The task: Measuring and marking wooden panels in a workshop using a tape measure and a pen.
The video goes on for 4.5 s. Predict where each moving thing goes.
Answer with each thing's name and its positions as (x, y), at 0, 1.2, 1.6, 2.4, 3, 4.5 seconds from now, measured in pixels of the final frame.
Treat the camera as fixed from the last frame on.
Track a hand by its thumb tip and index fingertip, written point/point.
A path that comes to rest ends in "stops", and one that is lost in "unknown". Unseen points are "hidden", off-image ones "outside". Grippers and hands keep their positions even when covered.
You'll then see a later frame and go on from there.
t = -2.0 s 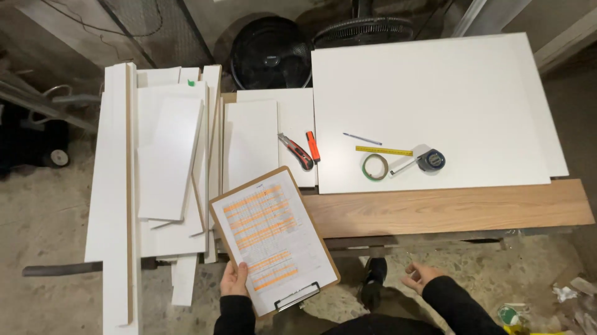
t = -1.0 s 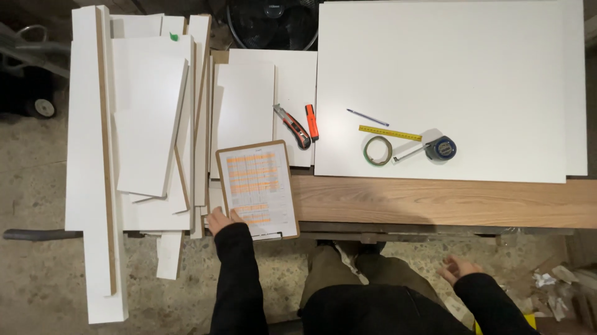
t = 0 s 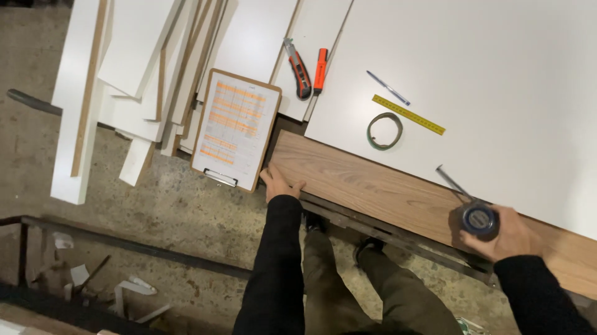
dark tape measure: (479, 221) outside outside (371, 265) (425, 235) (420, 223)
long wood-grain panel: (438, 210) (456, 207) (462, 219) (429, 216) stops
left hand: (304, 182)/(270, 163) (348, 155)/(318, 133) (371, 178)/(360, 154) (339, 228)/(340, 241) (270, 192)/(275, 194) (294, 202)/(292, 195)
right hand: (467, 237)/(497, 213) outside outside (382, 262)/(366, 247) (421, 242)/(437, 225) (406, 228)/(423, 229)

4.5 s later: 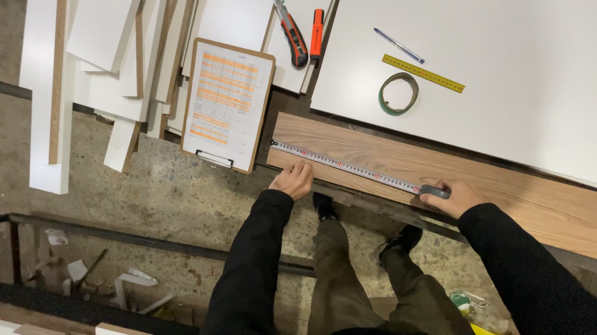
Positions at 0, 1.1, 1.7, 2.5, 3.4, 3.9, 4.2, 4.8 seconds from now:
dark tape measure: (435, 193) (422, 199) (425, 194) (429, 204) (428, 209) (459, 217) outside outside
long wood-grain panel: (448, 185) (448, 185) (448, 185) (448, 185) (467, 199) (477, 209) stops
left hand: (306, 174)/(305, 167) (354, 166)/(353, 132) (357, 165)/(344, 136) (285, 158)/(261, 150) (272, 165)/(252, 160) (283, 161)/(261, 158) (287, 166)/(267, 159) (429, 184)/(393, 185)
right hand: (421, 198)/(436, 201) (414, 205)/(440, 206) (410, 196)/(418, 183) (423, 206)/(441, 190) outside (452, 218)/(462, 210) outside outside

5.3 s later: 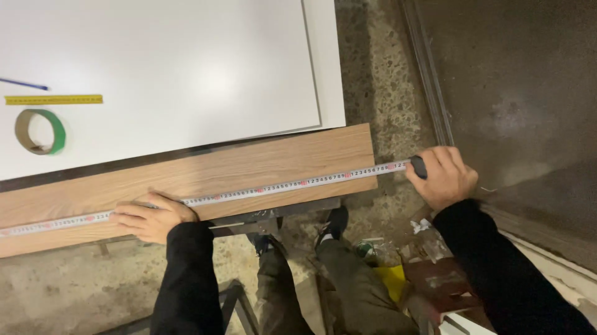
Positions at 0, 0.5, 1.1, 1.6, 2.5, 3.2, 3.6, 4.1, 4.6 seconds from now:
dark tape measure: (422, 167) (426, 161) (433, 158) (433, 159) (441, 163) (442, 166) stops
right hand: (411, 159)/(425, 154) (414, 156)/(427, 151) (421, 150)/(435, 146) (421, 152)/(435, 146) (429, 157)/(443, 151) (430, 159)/(444, 154) (431, 159)/(445, 154) (432, 160)/(447, 156) (428, 159)/(442, 154)

